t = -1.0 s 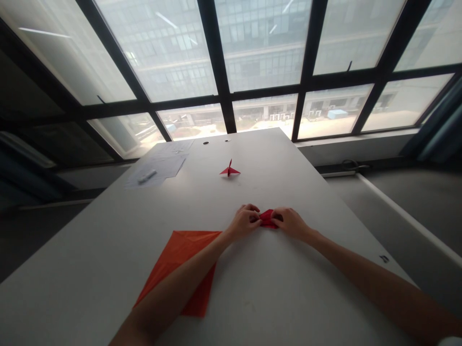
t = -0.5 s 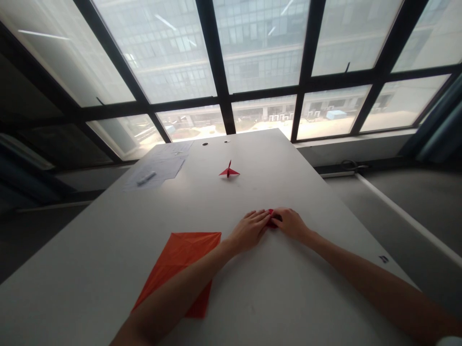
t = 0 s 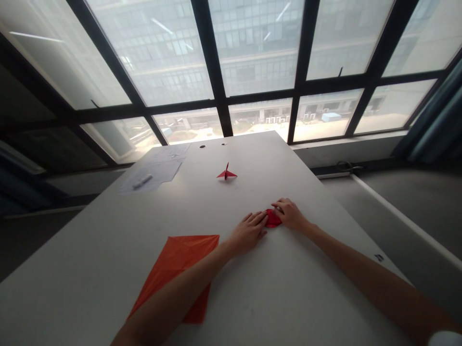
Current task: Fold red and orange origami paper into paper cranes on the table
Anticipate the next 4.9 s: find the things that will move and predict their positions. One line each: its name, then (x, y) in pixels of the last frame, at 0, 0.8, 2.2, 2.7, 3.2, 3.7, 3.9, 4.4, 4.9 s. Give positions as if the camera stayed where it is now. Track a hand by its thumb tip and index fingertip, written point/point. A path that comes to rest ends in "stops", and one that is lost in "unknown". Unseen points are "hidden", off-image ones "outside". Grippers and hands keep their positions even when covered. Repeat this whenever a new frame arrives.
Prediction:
left hand: (267, 232)/(272, 217) (264, 222)/(267, 215) (254, 220)/(255, 221) (251, 217)/(255, 210) (275, 245)/(271, 219) (269, 233)/(258, 209) (275, 243)/(270, 218) (271, 237)/(269, 218) (260, 220)/(263, 213)
right hand: (274, 209)/(271, 206) (275, 214)/(268, 214) (269, 219)/(270, 222) (270, 219)/(271, 222) (271, 233)/(269, 219) (272, 239)/(269, 217) (276, 243)/(272, 219) (273, 213)/(270, 203) (272, 216)/(269, 210)

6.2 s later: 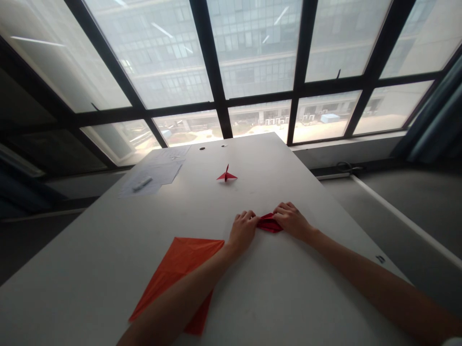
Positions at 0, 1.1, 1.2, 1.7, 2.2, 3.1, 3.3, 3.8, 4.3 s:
red origami paper (partly folded): (269, 223) (270, 216) (270, 215) (270, 214) (267, 221) (268, 223) (270, 226) (266, 224) (266, 223)
left hand: (257, 221)/(263, 219) (272, 242)/(275, 223) (270, 238)/(272, 219) (263, 218)/(249, 201) (270, 223)/(256, 200) (265, 217)/(268, 217) (266, 217)/(268, 213) (262, 215)/(263, 214) (263, 216)/(263, 214)
right hand: (275, 218)/(274, 223) (272, 225)/(269, 216) (273, 221)/(268, 217) (274, 209)/(274, 211) (271, 213)/(268, 215) (271, 214)/(271, 211) (270, 216)/(270, 213) (266, 222)/(266, 211) (267, 223)/(264, 211)

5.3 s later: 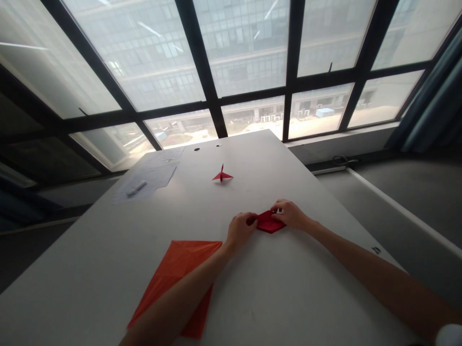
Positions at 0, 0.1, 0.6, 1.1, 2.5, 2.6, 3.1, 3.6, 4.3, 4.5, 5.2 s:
left hand: (256, 220)/(259, 217) (256, 220)/(258, 218) (256, 225)/(258, 228) (273, 243)/(270, 218) (262, 228)/(265, 227) (261, 226)/(265, 224) (259, 228)/(268, 226) (265, 229)/(268, 226) (262, 224)/(268, 222) (265, 225)/(267, 219) (263, 219)/(266, 214)
right hand: (273, 214)/(271, 213) (272, 216)/(271, 216) (274, 216)/(275, 221) (282, 209)/(275, 208) (274, 226)/(268, 222) (275, 224)/(271, 225) (276, 218)/(271, 222) (277, 228)/(269, 219) (274, 222)/(270, 221) (277, 219)/(274, 221) (273, 217)/(268, 222)

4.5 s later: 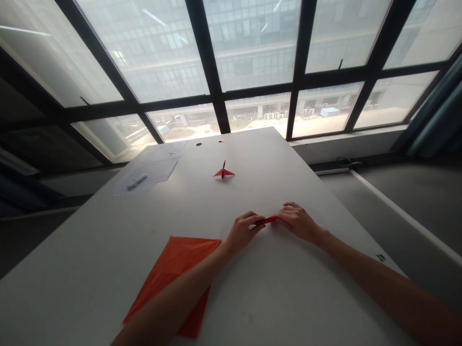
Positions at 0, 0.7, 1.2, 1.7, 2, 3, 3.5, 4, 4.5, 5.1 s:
red origami paper (partly folded): (269, 220) (272, 224) (269, 226) (272, 244) (271, 246) (269, 230) (267, 233) (267, 232) (269, 224) (269, 226)
left hand: (265, 225)/(267, 218) (264, 219)/(267, 213) (260, 214)/(266, 210) (270, 223)/(273, 220) (269, 223)/(271, 224) (267, 222)/(264, 222) (266, 221)/(262, 208) (266, 219)/(266, 220) (265, 218)/(269, 216) (265, 219)/(263, 218)

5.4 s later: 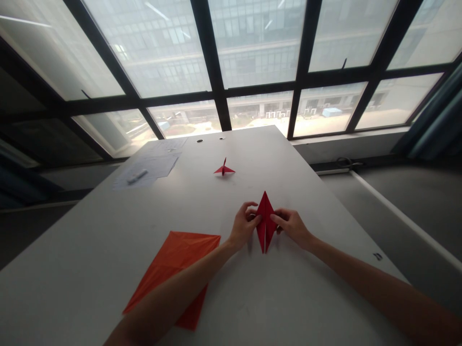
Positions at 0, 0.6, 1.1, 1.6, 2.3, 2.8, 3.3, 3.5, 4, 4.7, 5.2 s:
red origami paper (partly folded): (265, 222) (265, 222) (270, 225) (272, 228) (272, 225) (271, 226) (267, 232) (268, 233) (273, 226) stops
left hand: (264, 216)/(259, 206) (262, 215)/(263, 211) (264, 216)/(264, 214) (263, 214)/(262, 207) (260, 212)/(263, 211) (263, 215)/(265, 208) (268, 219)/(269, 213) (268, 218)/(267, 218) (267, 218)/(269, 216) (265, 215)/(267, 215) (260, 214)/(255, 197)

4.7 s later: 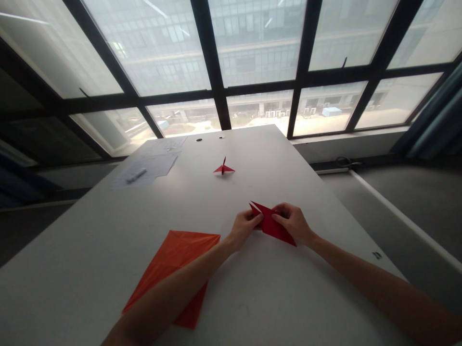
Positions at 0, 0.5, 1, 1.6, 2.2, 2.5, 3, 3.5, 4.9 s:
left hand: (264, 214)/(267, 214) (260, 213)/(255, 196) (276, 245)/(276, 217) (265, 227)/(270, 226) (263, 223)/(265, 224) (263, 222)/(265, 224) (275, 243)/(276, 220) (279, 252)/(273, 220) (279, 249)/(273, 220)
right hand: (273, 215)/(273, 211) (275, 217)/(272, 208) (273, 233)/(268, 213) (274, 231)/(270, 230) (274, 221)/(275, 226) (276, 220)/(278, 225) (276, 219)/(278, 222) (277, 219)/(278, 222) (275, 212)/(272, 214)

